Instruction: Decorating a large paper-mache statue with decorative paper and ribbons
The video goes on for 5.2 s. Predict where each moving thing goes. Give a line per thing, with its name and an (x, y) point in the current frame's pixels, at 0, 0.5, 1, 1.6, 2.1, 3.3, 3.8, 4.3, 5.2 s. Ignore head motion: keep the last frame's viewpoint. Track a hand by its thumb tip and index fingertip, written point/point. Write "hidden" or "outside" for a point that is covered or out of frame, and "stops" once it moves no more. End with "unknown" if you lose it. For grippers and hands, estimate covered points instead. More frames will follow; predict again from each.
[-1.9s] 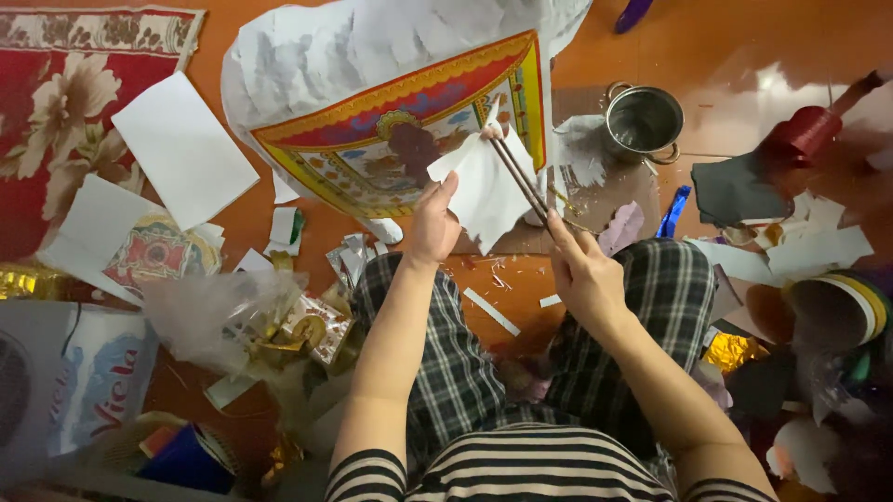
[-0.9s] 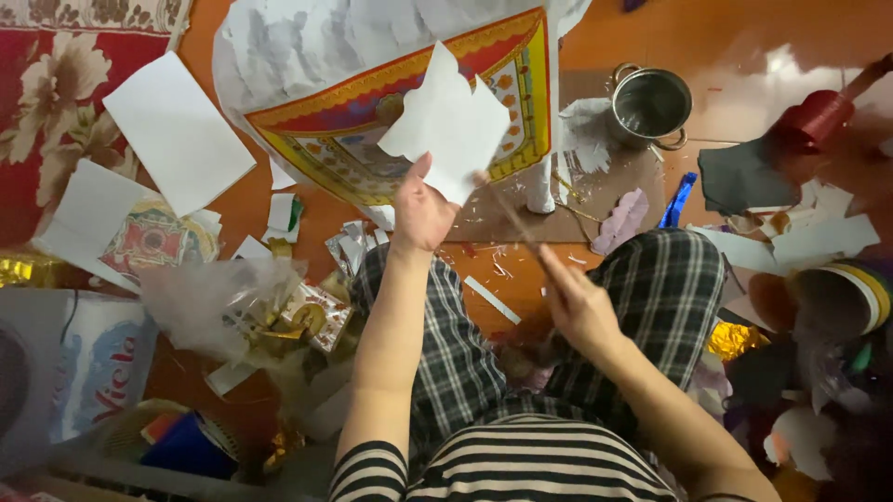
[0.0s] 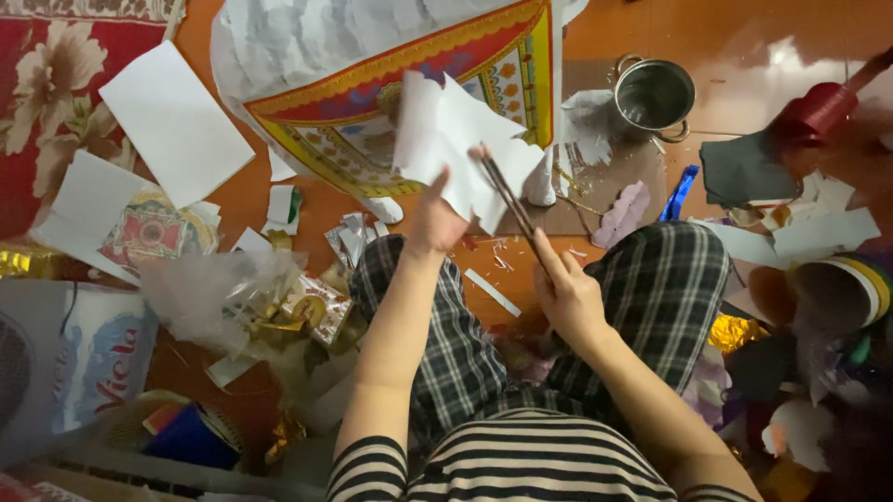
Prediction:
pink ornamental paper cutout with white back: (460, 144) (430, 137) (413, 123) (406, 117) (401, 124) (511, 176) (530, 197) (493, 211) outside
thin glue stick: (505, 195) (503, 192) (527, 175) (466, 232) (514, 198) (652, 113) (670, 130) stops
thin glue stick: (511, 191) (513, 188) (529, 172) (470, 228) (518, 195) (656, 109) (678, 130) stops
left hand: (441, 151)/(469, 142) (408, 141)/(449, 132) (408, 151)/(427, 130) (405, 153)/(415, 140) (396, 152)/(413, 139) (521, 193)/(514, 214) (522, 205)/(526, 200) (441, 224)/(443, 209) (319, 11)/outside
right hand: (539, 270)/(532, 237) (528, 264)/(523, 231) (541, 247)/(542, 210) (516, 283)/(503, 252) (536, 267)/(532, 232) (661, 122)/(668, 101) (561, 202)/(552, 158) (497, 208)/(489, 181) outside

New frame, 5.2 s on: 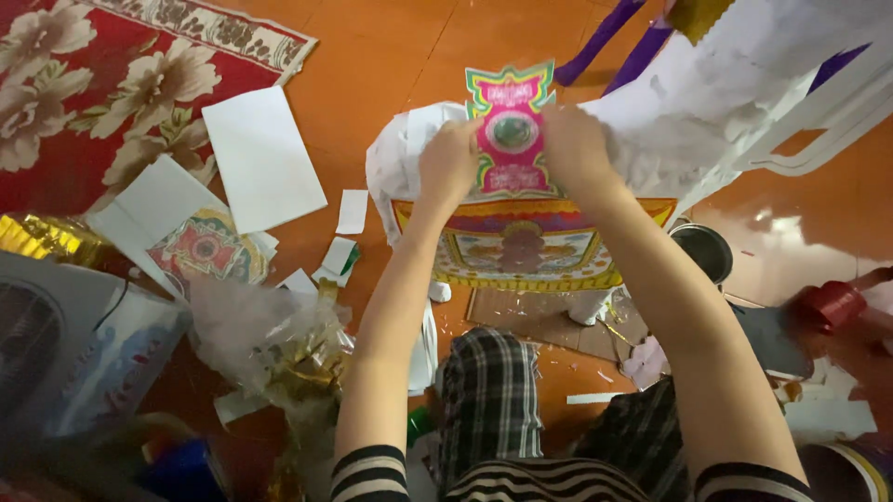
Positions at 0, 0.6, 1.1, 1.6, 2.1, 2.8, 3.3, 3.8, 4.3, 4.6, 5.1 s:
white paper-mache horse statue: (614, 160) (614, 160) (614, 160) (614, 160) (614, 160) (614, 160) (614, 160) (614, 160) (614, 160) (614, 160) (572, 159)
pink ornamental paper cutout with white back: (511, 132) (507, 136) (510, 149) (511, 147) (510, 144) (507, 144) stops
left hand: (475, 142)/(494, 128) (475, 153)/(478, 133) (473, 142)/(475, 125) (473, 145)/(473, 126) (473, 144)/(475, 112) (492, 196)/(485, 141) (478, 198)/(477, 142) (469, 198)/(464, 146) (516, 251)/(532, 204) (558, 294)/(559, 276) (591, 311)/(572, 286)
right hand: (555, 129)/(551, 138) (546, 137)/(545, 134) (491, 125)/(486, 119) (474, 97)/(481, 98) (504, 103)/(524, 86) (511, 196)/(518, 133) (527, 201)/(526, 141) (550, 234)/(503, 195) (591, 300)/(589, 281) (636, 289)/(634, 286) (631, 153)/(635, 153)

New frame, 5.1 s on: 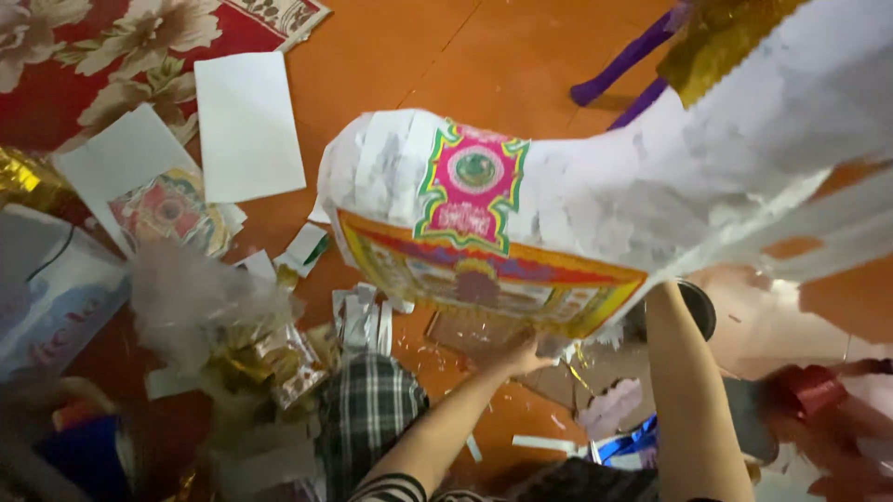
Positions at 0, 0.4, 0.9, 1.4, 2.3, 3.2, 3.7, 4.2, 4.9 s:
white paper-mache horse statue: (558, 209) (576, 209) (619, 166) (655, 167) (569, 155) (491, 164) stops
left hand: (559, 365)/(546, 332) (593, 364)/(587, 336) (550, 341)/(546, 347) (517, 270)/(500, 248) (446, 262)/(434, 249) outside outside outside outside
right hand: (637, 200)/(641, 200) (652, 163)/(662, 159) (630, 213)/(644, 208) (614, 259)/(632, 262) (544, 275)/(602, 256) outside outside outside outside

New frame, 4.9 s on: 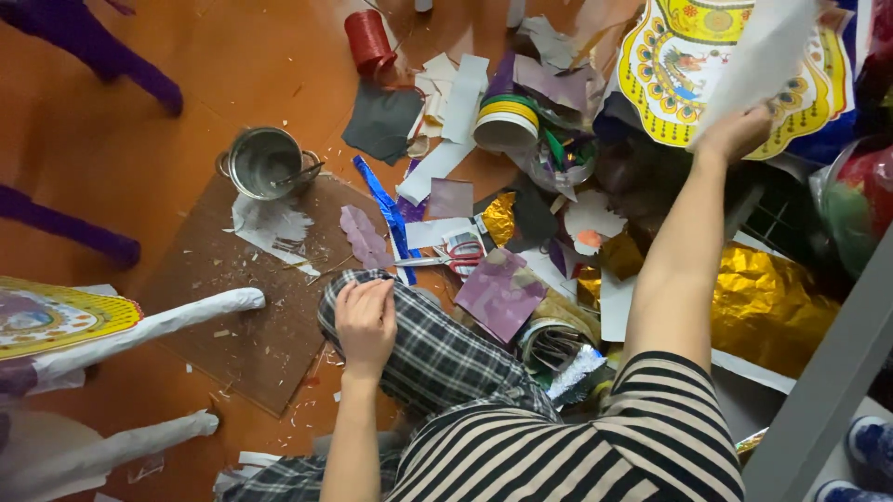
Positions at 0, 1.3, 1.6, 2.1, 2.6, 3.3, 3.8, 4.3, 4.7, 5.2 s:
thin glue stick: (297, 177) (297, 177) (297, 177) (297, 177) (290, 157) (288, 189) (338, 266) (292, 258) (273, 331) (248, 376)
large yellow patterned paper with white back: (760, 63) (268, 288) (259, 313) (303, 340) (292, 332) (296, 309) (292, 317) (295, 332) (292, 335) (283, 341)
left hand: (389, 291)/(392, 282) (315, 337)/(296, 330) (284, 370)/(270, 365) (303, 382)/(292, 376) (301, 382)/(286, 384) (313, 364)/(294, 363) (326, 365)/(297, 359) (328, 372)/(304, 369) (328, 375)/(306, 370) (315, 377)/(307, 370)
right hand: (753, 107)/(742, 108) (352, 214)/(349, 180) (382, 259)/(375, 240) (387, 276)/(392, 269) (308, 150)/(313, 151) (321, 192)/(316, 190) (376, 269)/(369, 264) (329, 259)/(321, 253) (322, 316)/(308, 314) (299, 347)/(283, 354)

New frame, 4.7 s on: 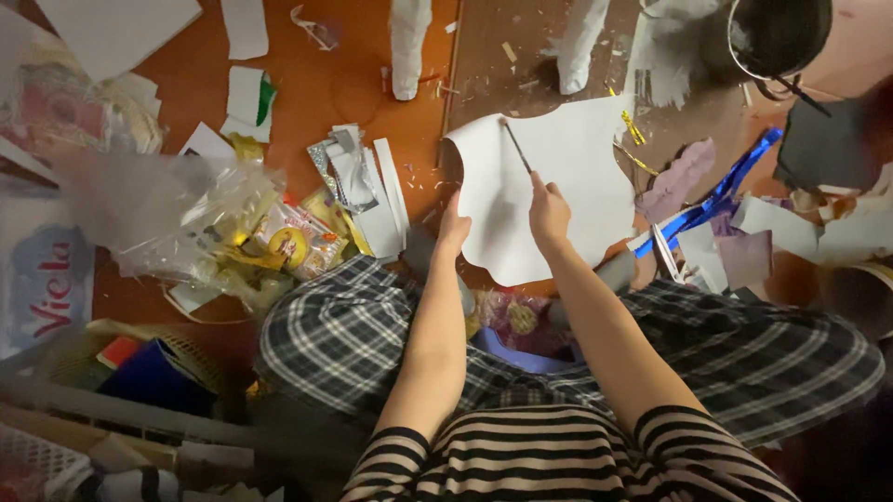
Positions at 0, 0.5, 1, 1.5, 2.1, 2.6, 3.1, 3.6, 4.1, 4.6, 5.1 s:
thin glue stick: (519, 149) (466, 148) (474, 142) (480, 162) (480, 196) (477, 214) (469, 240) (779, 76) (780, 57) (721, 115) (669, 177)
large yellow patterned paper with white back: (541, 188) (544, 185) (542, 185) (542, 187) (535, 187) (530, 185) (533, 179) (526, 176) (530, 178) (527, 170) (529, 169)
left hand: (468, 219)/(460, 187) (466, 208)/(462, 191) (466, 210)/(462, 191) (458, 199)/(454, 191) (461, 200)/(460, 190) (451, 194)/(452, 200) (452, 183)/(454, 185) (460, 189)/(460, 177) (465, 185)/(454, 188) (474, 199)/(460, 185) (473, 203)/(458, 186)
right hand: (538, 188)/(533, 170) (500, 181)/(484, 164) (505, 178)/(493, 157) (514, 202)/(499, 182) (514, 235)/(500, 217) (498, 248)/(491, 236) (495, 279)/(484, 261) (765, 110)/(768, 89) (752, 82)/(747, 67) (705, 125)/(694, 116) (688, 174)/(682, 170)

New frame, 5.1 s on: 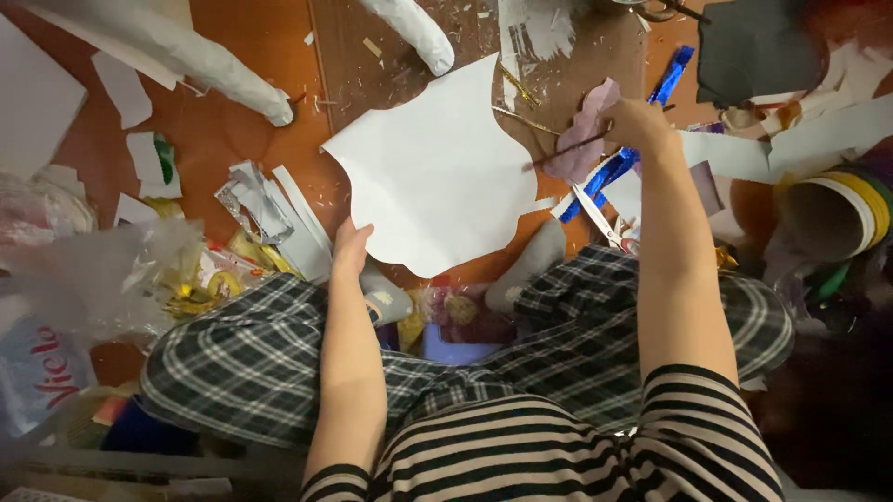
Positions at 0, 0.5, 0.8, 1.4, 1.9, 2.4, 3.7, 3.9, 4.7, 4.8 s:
thin glue stick: (572, 146) (518, 89) (630, 5) (667, 14) (667, 14) (667, 14) (667, 14) (667, 14) (667, 14) hidden
large yellow patterned paper with white back: (433, 170) (430, 174) (425, 184) (437, 165) (442, 185) (459, 199) (378, 274) (380, 338) (467, 297) (444, 270)
left hand: (381, 221)/(366, 205) (375, 227)/(361, 214) (356, 236)/(351, 219) (371, 211)/(357, 180) (380, 211)/(370, 181) (432, 242)/(432, 191) (350, 200)/(380, 192) (391, 253)/(400, 244) (223, 201)/(286, 200) (125, 196)/(164, 204)
right hand: (603, 133)/(598, 129) (544, 111)/(548, 111) (626, 29)/(627, 18) (416, 177)/(406, 144) (463, 188)/(462, 165) (432, 117)/(425, 97) (419, 348)/(412, 347) (409, 330)/(409, 329) (607, 189)/(602, 190) (599, 129)/(598, 140)

